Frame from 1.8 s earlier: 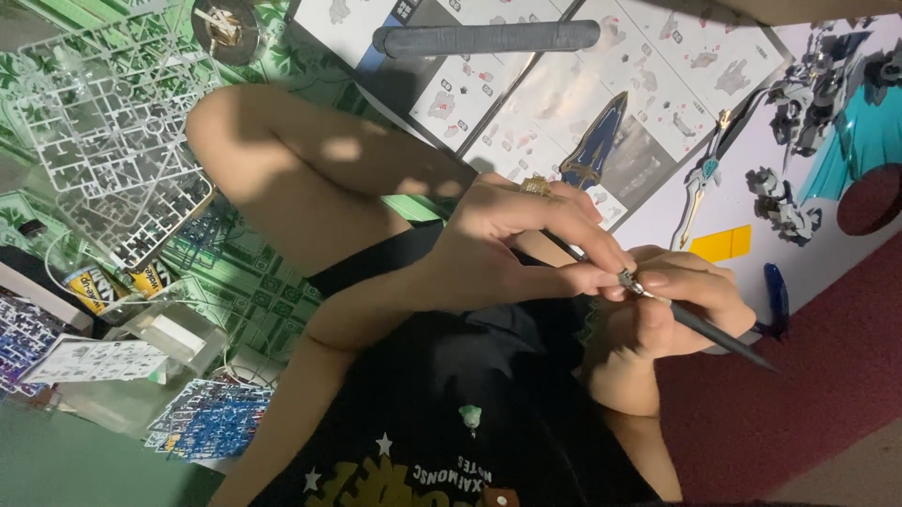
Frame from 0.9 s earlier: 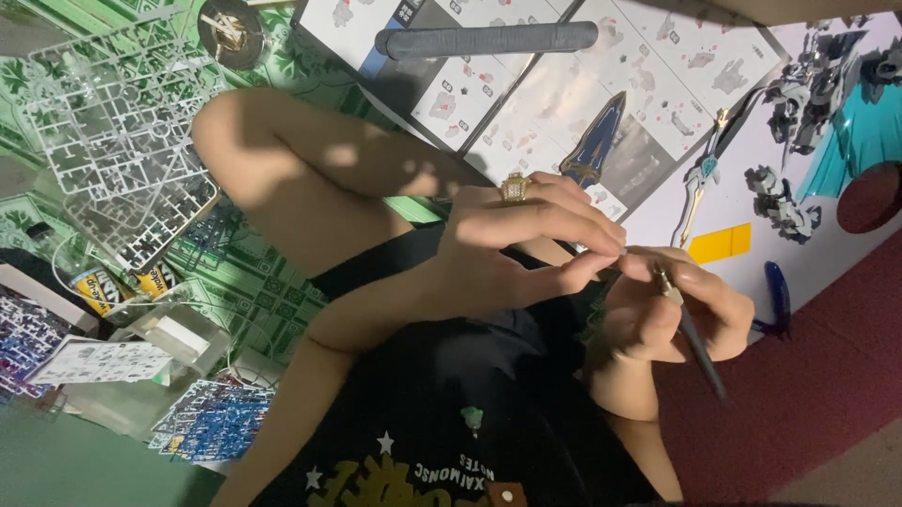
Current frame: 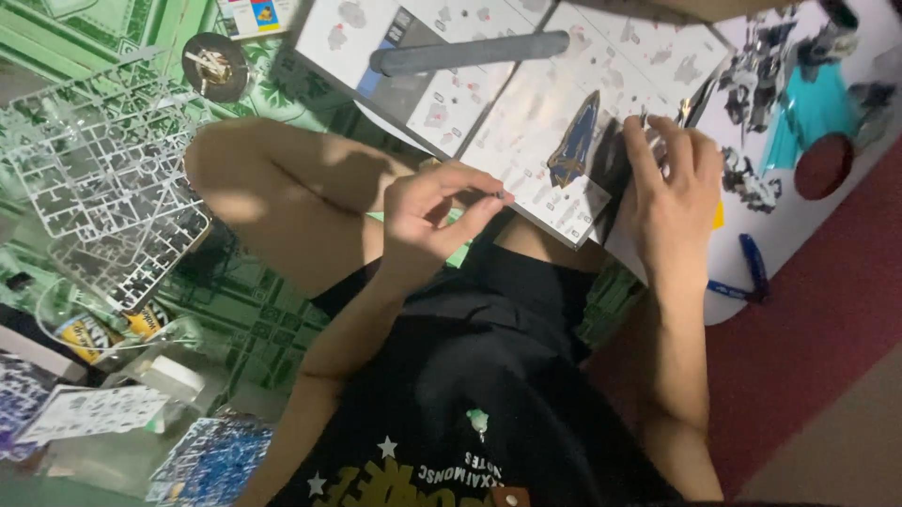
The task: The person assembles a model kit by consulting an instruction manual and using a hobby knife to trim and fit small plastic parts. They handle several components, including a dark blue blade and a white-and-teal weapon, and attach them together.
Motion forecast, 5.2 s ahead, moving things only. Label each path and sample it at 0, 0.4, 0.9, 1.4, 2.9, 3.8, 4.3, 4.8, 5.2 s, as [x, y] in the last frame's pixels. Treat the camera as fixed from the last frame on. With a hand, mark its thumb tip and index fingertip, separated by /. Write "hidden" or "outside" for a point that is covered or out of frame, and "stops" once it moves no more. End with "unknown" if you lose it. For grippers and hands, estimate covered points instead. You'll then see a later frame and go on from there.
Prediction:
dark blue and gold shield blade: [574, 142] [550, 158] [602, 179] [598, 199] [645, 239] [680, 244] [673, 225] [626, 229] [621, 236]
tiny grey plastic part: [503, 196] [492, 205] [532, 210] [578, 224] hidden hidden hidden hidden hidden
left hand: [498, 204]/[502, 190] [487, 215]/[489, 200] [528, 221]/[528, 206] [574, 230]/[575, 213] [565, 259]/[564, 252] [619, 242]/[619, 238] [579, 226]/[589, 218] [565, 220]/[571, 203] [568, 233]/[571, 210]
right hand: [650, 154]/[625, 122] [587, 155]/[573, 133] [627, 195]/[622, 163] [595, 224]/[588, 192] [612, 213]/[618, 230] [607, 252]/[618, 229] [617, 239]/[610, 220] [577, 237]/[589, 210] [577, 236]/[590, 222]

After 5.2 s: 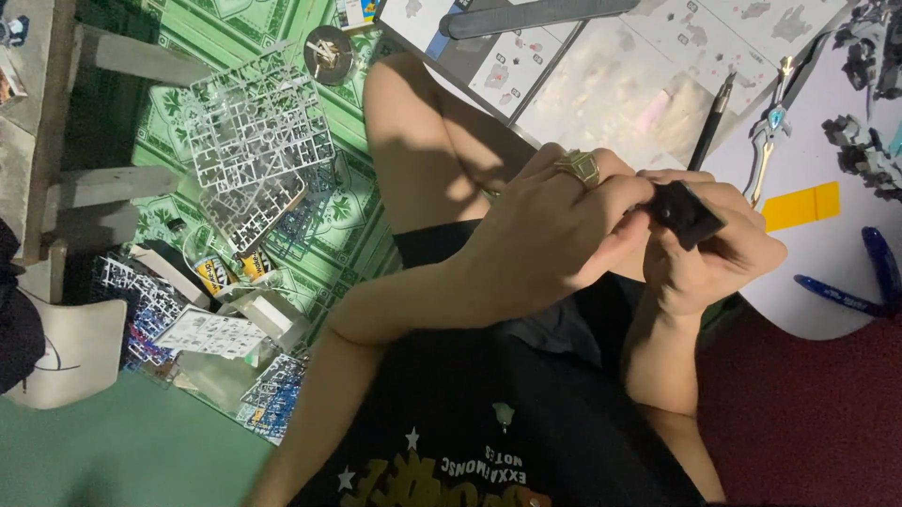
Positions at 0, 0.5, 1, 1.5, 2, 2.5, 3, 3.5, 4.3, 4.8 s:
dark blue and gold shield blade: [684, 213] [706, 196] [679, 194] [725, 196] [722, 187] [733, 218] [733, 226] [711, 211] [611, 180] [610, 178]
left hand: [637, 217]/[639, 190] [653, 216]/[654, 167] [652, 217]/[647, 188] [659, 226]/[675, 201] [652, 226]/[678, 198] [669, 247]/[696, 233] [681, 270]/[710, 256] [648, 248]/[679, 227] [608, 192]/[613, 164] [616, 195]/[612, 154]
right hand: [656, 224]/[674, 208] [702, 231]/[690, 220] [657, 218]/[665, 215] [698, 208]/[694, 200] [664, 211]/[683, 213] [688, 243]/[692, 237] [686, 253]/[693, 256] [697, 221]/[715, 221] [701, 194]/[705, 190] [722, 181]/[749, 149]

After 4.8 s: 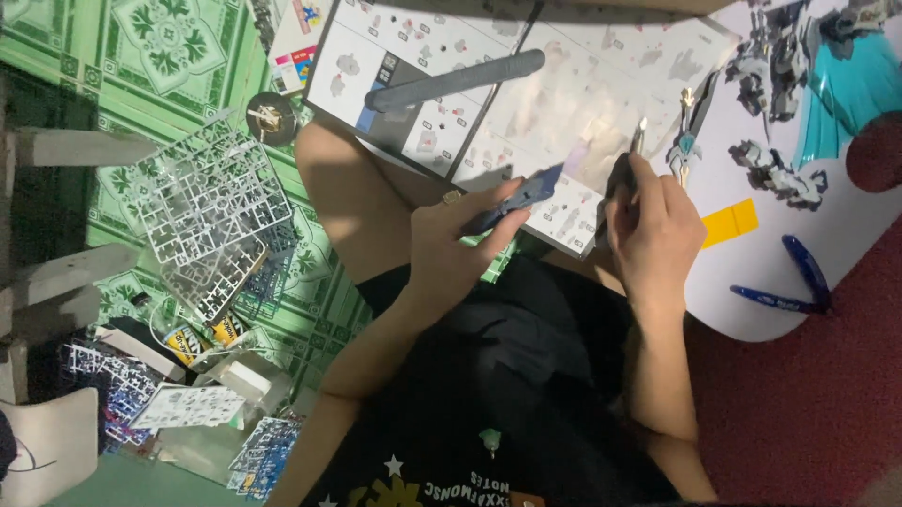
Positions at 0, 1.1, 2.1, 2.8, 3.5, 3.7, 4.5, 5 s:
dark blue and gold shield blade: [519, 199] [482, 216] [534, 184] [519, 173] [593, 210] [576, 220] [586, 201] [576, 203]
left hand: [527, 212]/[515, 179] [502, 222]/[489, 201] [536, 212]/[534, 163] [510, 192]/[519, 151] [541, 233]/[570, 197] [532, 243]/[551, 202] [561, 238]/[580, 189] [562, 234]/[561, 188]
right hand: [623, 187]/[635, 157] [622, 195]/[592, 157] [603, 179]/[600, 158] [597, 184]/[589, 154] [595, 169]/[592, 132] [598, 165]/[590, 134] [625, 231]/[623, 207] [619, 215]/[618, 208]

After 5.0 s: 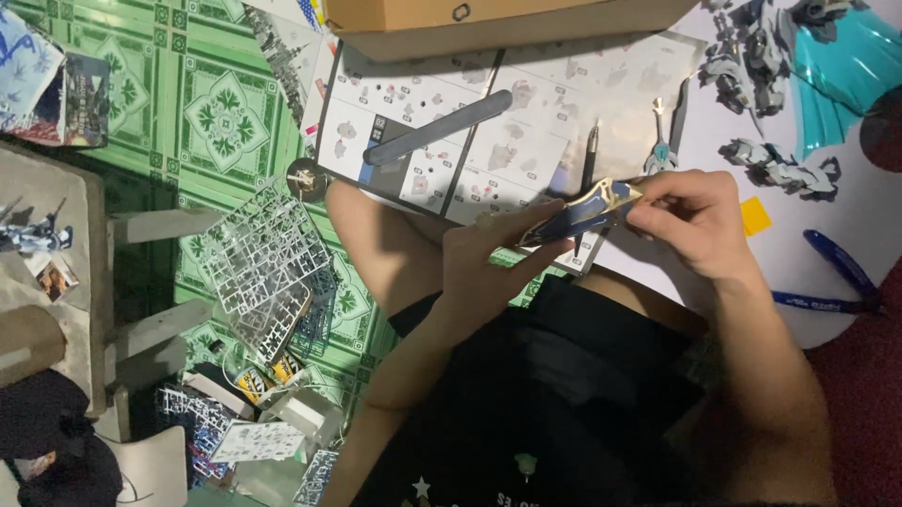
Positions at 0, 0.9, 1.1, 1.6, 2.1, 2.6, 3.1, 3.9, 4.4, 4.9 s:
dark blue and gold shield blade: [581, 214] [575, 219] [582, 217] [586, 216] [589, 221] [571, 214] [578, 214] [535, 183] outside outside
left hand: [565, 249]/[553, 205] [560, 245]/[550, 207] [560, 240]/[558, 208] [551, 242]/[550, 211] [552, 253]/[547, 226] [540, 256]/[540, 238] [543, 256]/[543, 235] [518, 240]/[507, 233] outside outside
right hand: [635, 217]/[633, 210] [611, 226]/[609, 178] [614, 227]/[615, 174] [615, 227]/[614, 178] [615, 225]/[620, 194] [611, 216]/[614, 190] [614, 221]/[612, 216] [602, 180]/[595, 169] [586, 183]/[586, 170] [590, 192]/[588, 169]

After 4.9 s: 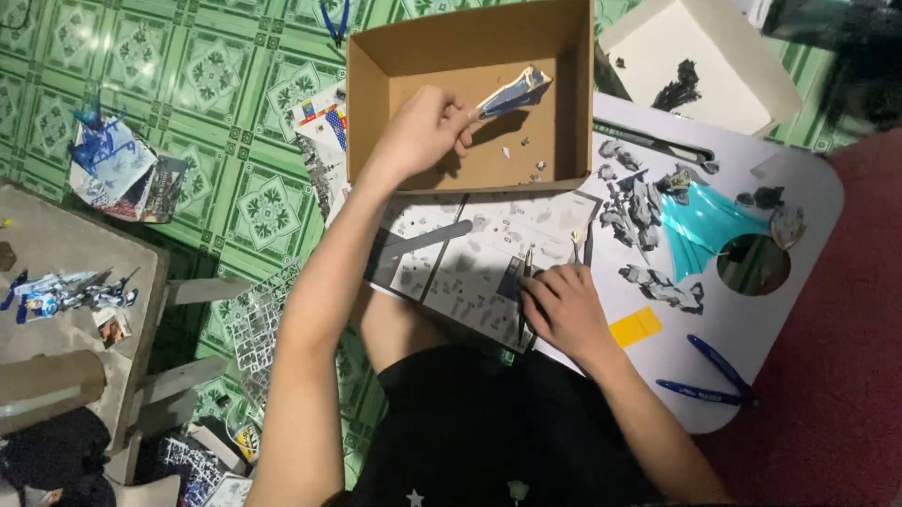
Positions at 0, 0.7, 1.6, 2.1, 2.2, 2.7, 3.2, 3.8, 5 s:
dark blue and gold shield blade: [513, 94] [725, 306] [777, 298] [758, 314] stops
white and teal model sword: [576, 249] [576, 249] [576, 249] [587, 277] [592, 278] [544, 306] [537, 315] [543, 310] [547, 324]
left hand: [470, 114]/[471, 129] [662, 340]/[661, 329] [530, 305]/[530, 273] [540, 310]/[530, 279] [536, 306]/[533, 277] [535, 316]/[532, 286] [519, 317]/[527, 299] [540, 327]/[536, 283] [521, 344]/[508, 301]
right hand: [525, 296]/[523, 279] [698, 303]/[785, 266] [747, 299]/[768, 286] [588, 301]/[597, 298] [599, 303]/[601, 300] [559, 321]/[559, 318] [559, 334]/[554, 329] [552, 329]/[556, 314] [590, 346]/[611, 323]

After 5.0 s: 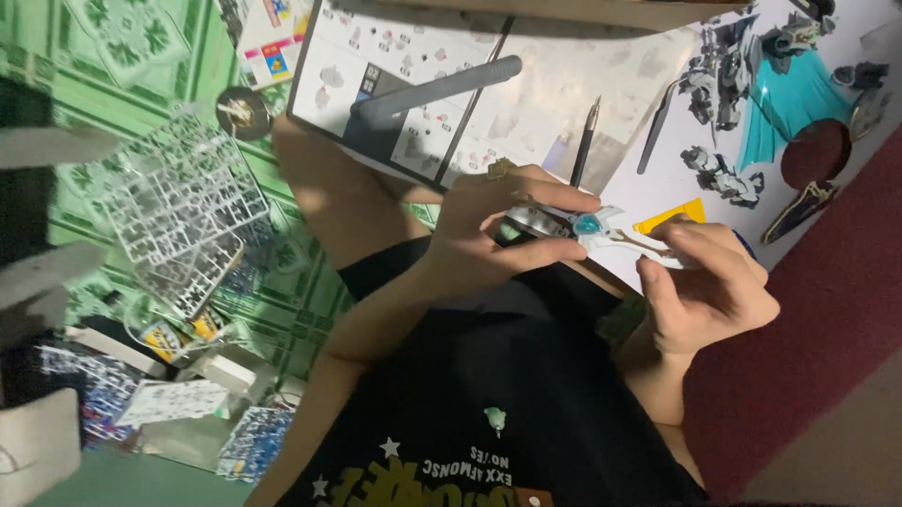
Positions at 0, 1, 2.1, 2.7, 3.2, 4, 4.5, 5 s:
white and teal model sword: [613, 232] [667, 249] [675, 241] [676, 230] [638, 263] [677, 220] [629, 154] hidden
thin gold-tipped sword handle: hidden hidden hidden hidden hidden [601, 183] [596, 254] [599, 264]
left hand: [582, 260]/[586, 203] [577, 263]/[581, 225] [582, 247]/[588, 221] [599, 260]/[603, 238] [613, 268]/[635, 249] [589, 196]/[600, 183] [576, 258]/[574, 233] [577, 275]/[578, 265]
right hand: [642, 257]/[680, 232] [684, 267]/[693, 232] [711, 252]/[723, 219] [735, 228]/[788, 166] [639, 263]/[651, 253] [671, 230]/[679, 205] [637, 185]/[646, 145] [598, 140]/[624, 97]

